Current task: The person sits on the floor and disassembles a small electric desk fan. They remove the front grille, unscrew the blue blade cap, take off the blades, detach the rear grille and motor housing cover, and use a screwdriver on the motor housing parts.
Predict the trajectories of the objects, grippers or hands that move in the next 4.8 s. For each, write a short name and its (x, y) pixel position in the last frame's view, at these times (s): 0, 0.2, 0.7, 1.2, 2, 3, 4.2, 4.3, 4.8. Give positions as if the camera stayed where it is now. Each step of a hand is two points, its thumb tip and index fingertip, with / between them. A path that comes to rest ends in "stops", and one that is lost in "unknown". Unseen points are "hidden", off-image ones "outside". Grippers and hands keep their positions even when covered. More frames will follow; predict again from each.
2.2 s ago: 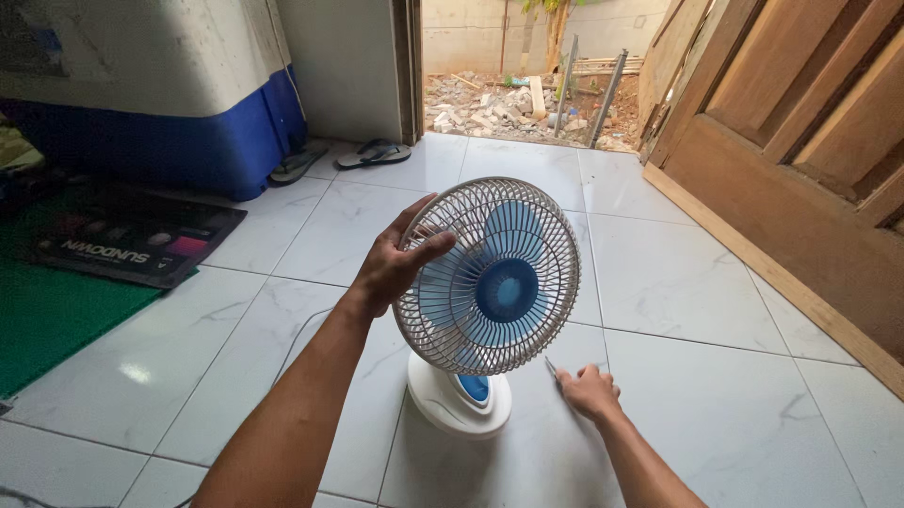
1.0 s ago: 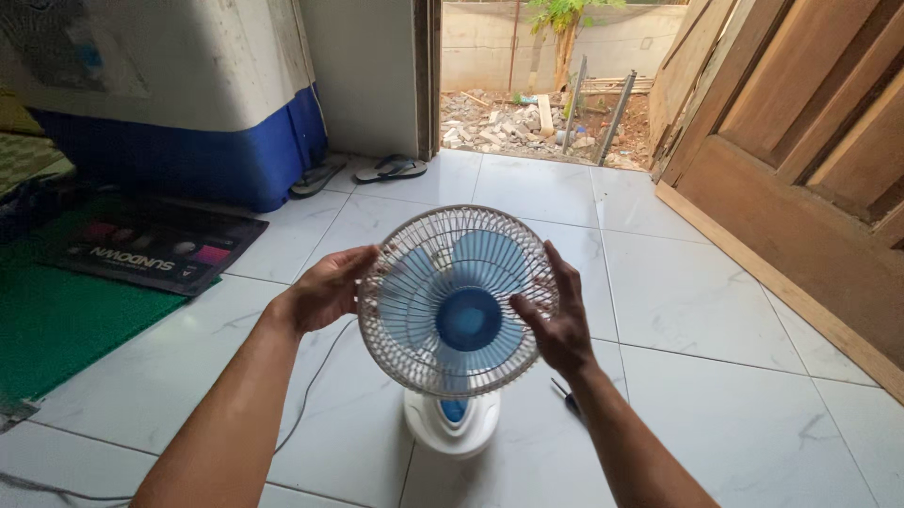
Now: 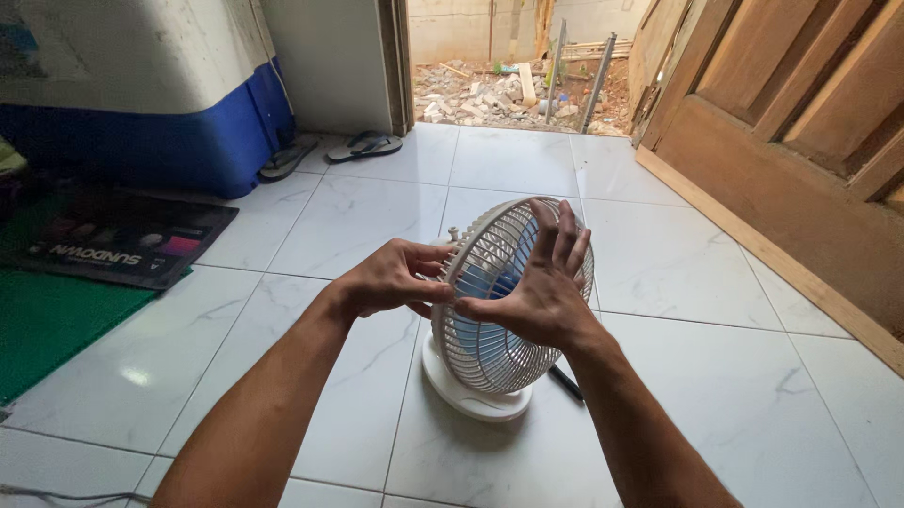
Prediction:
white desk fan body with rear grille: (466, 325) (465, 325) (455, 331) (458, 331) (454, 313) (429, 307) (434, 318) stops
white front grille with blue center: (516, 296) (516, 300) (515, 321) (515, 334) (537, 332) (648, 302) (605, 338) stops
blue three-blade fan propeller: (497, 289) (497, 292) (498, 317) (498, 317) (483, 298) (419, 269) (431, 281) (430, 277) (440, 275)
small blue blade cap: hidden hidden hidden hidden (497, 299) (426, 272) (439, 283) (437, 281) (448, 279)
left hand: (448, 293)/(464, 253) (448, 296)/(464, 254) (463, 326)/(472, 255) (513, 255)/(504, 252) (498, 243)/(499, 219) (362, 191)/(368, 192) (391, 197)/(394, 201) (387, 197)/(391, 205) (372, 270)/(357, 236)
right hand: (463, 316)/(533, 209) (467, 322)/(537, 209) (477, 293)/(564, 213) (480, 319)/(577, 222) (509, 333)/(581, 257) (626, 338)/(678, 288) (559, 296)/(572, 277) (543, 275)/(545, 255) (541, 245)/(510, 253)

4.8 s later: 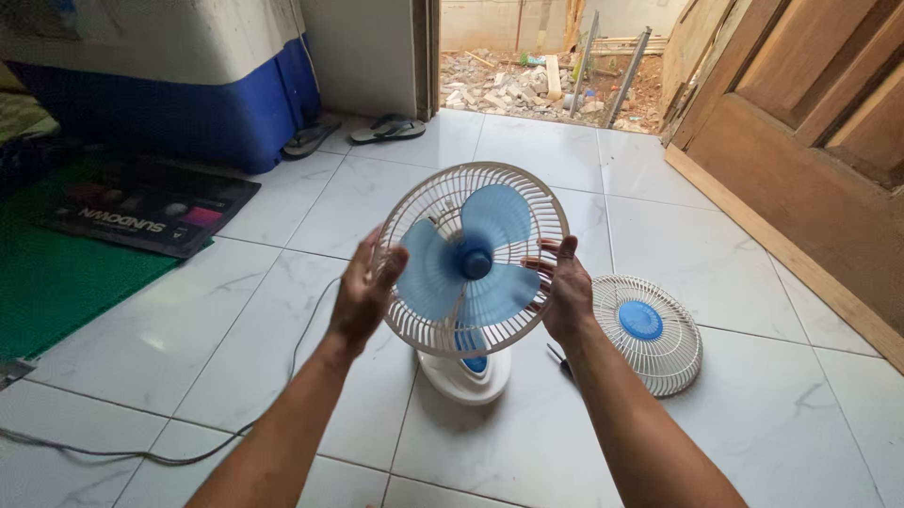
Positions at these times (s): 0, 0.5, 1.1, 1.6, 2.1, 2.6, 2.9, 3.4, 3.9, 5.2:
white desk fan body with rear grille: (466, 299) (490, 311) (492, 319) (489, 316) (487, 311) stops
blue three-blade fan propeller: (470, 260) (506, 257) (502, 254) (496, 252) (497, 251) (497, 253) (495, 254) (488, 249) (486, 248) (493, 252)
small blue blade cap: (477, 264) (512, 256) (511, 251) (502, 250) (504, 250) (506, 250) (503, 252) (497, 244) (493, 242) (505, 249)
left hand: (407, 248)/(390, 215) (450, 254)/(419, 203) (462, 282)/(423, 201) (401, 239)/(411, 214) (449, 258)/(410, 209) (447, 264)/(417, 207) stops
right hand: (574, 237)/(539, 244) (610, 260)/(571, 267) (543, 258)/(547, 260) (565, 274)/(564, 235) (520, 261)/(528, 246) (495, 250)/(522, 251) (493, 254)/(514, 254) (492, 257)/(512, 253) (483, 247)/(515, 247) (503, 259)/(509, 247)

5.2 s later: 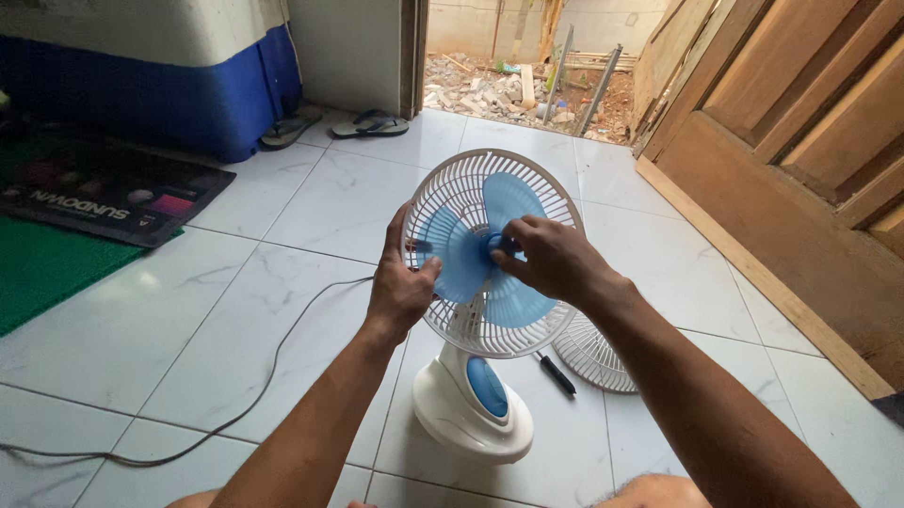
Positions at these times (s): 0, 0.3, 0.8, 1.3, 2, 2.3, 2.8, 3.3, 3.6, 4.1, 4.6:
small blue blade cap: (499, 247) (501, 248) (503, 247) (499, 245) (504, 247) (502, 244) (502, 245) (517, 244) (605, 277) (552, 397) (552, 404)
right hand: (497, 257)/(502, 245) (503, 250)/(502, 235) (500, 244)/(519, 250) (497, 250)/(522, 260) (502, 253)/(515, 251) (499, 258)/(500, 244) (504, 267)/(487, 243) (516, 240)/(531, 245) (593, 287)/(600, 273) (549, 406)/(552, 387) (551, 256)/(554, 244)

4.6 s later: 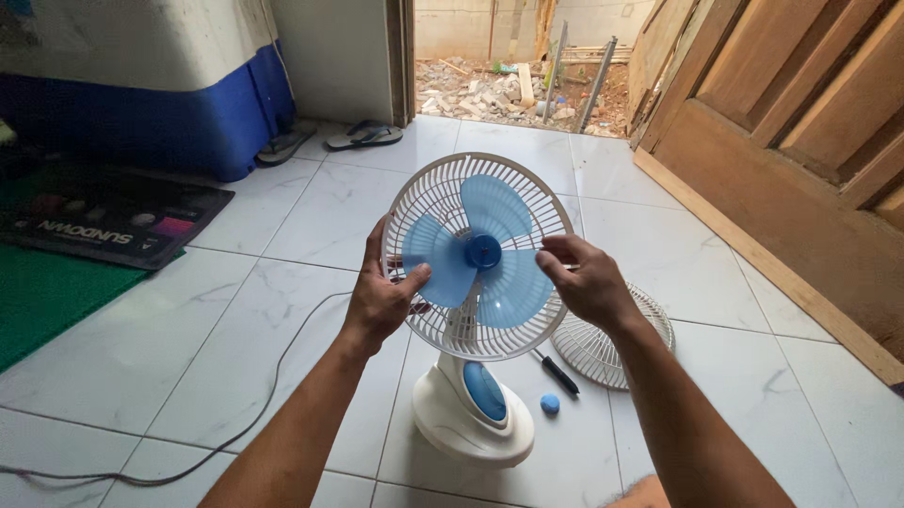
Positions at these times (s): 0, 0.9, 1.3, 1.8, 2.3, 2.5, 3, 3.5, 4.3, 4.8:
blue three-blade fan propeller: (482, 253) (483, 255) (480, 258) (468, 256) (465, 254) (467, 253) (532, 198) (650, 216) (624, 328) (619, 335)
left hand: (426, 272)/(390, 217) (406, 259)/(401, 220) (391, 239)/(398, 215) (386, 244)/(389, 218) (403, 264)/(388, 217) (412, 270)/(389, 215) (388, 292)/(351, 242) (394, 295)/(361, 244) (395, 294)/(365, 243) (395, 288)/(370, 243)
right hand: (541, 255)/(545, 243) (523, 260)/(513, 253) (518, 259)/(508, 255) (467, 296)/(462, 234) (478, 286)/(475, 236) (479, 286)/(468, 243) (526, 233)/(519, 180) (674, 212)/(653, 200) (622, 336)/(623, 319) (556, 385)/(562, 367)

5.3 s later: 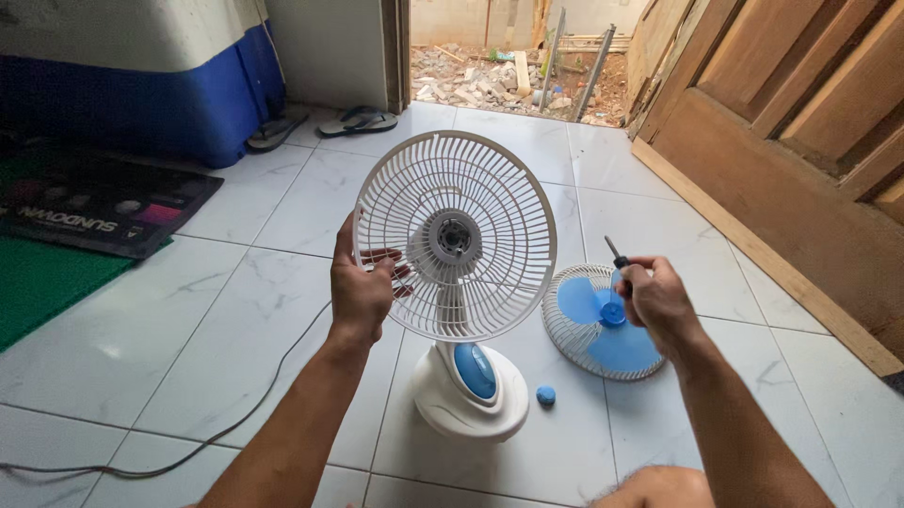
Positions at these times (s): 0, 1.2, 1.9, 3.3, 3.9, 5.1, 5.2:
white desk fan body with rear grille: (453, 286) (455, 286) (455, 287) (457, 285) (456, 284) (474, 245) (477, 245)
black-handled screwdriver: (621, 264) (493, 255) (493, 255) (489, 255) (563, 337) (535, 369) (535, 369)
left hand: (388, 260)/(360, 211) (400, 260)/(378, 196) (404, 259)/(384, 197) (406, 261)/(385, 194) (403, 257)/(389, 191) (461, 248)/(470, 264) (461, 246)/(472, 265)
right hand: (628, 270)/(623, 267) (501, 250)/(503, 258) (497, 252)/(505, 258) (490, 257)/(507, 282) (564, 345)/(571, 336) (489, 258)/(487, 271) (494, 242)/(501, 268)

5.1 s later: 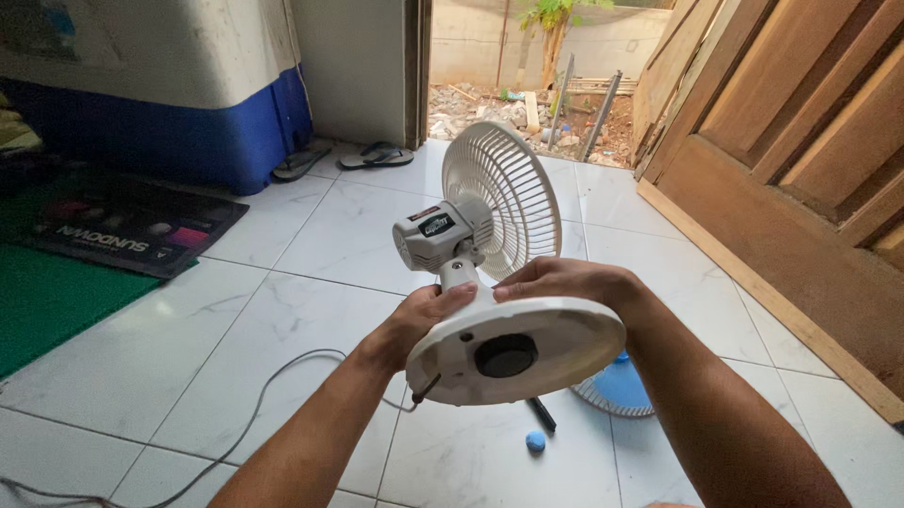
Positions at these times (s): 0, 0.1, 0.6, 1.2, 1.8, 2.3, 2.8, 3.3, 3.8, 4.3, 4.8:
white desk fan body with rear grille: (483, 282) (486, 282) (467, 281) (470, 290) (470, 295) (474, 299) (467, 293) (475, 293) (481, 282) (472, 280) (488, 298)
left hand: (470, 285)/(479, 299) (471, 283)/(481, 300) (463, 273)/(486, 271) (473, 290)/(489, 293) (460, 292)/(479, 293) (475, 298)/(488, 298) (462, 297)/(490, 297) (472, 292)/(487, 287) (493, 283)/(506, 278) (487, 282)/(499, 277) (462, 301)/(448, 288)
right hand: (496, 295)/(494, 307) (501, 280)/(508, 304) (531, 288)/(546, 278) (495, 292)/(530, 275) (506, 273)/(550, 282) (498, 283)/(537, 272) (514, 256)/(561, 276) (510, 259)/(542, 268) (513, 259)/(547, 259) (521, 309)/(515, 241) (505, 280)/(516, 236)

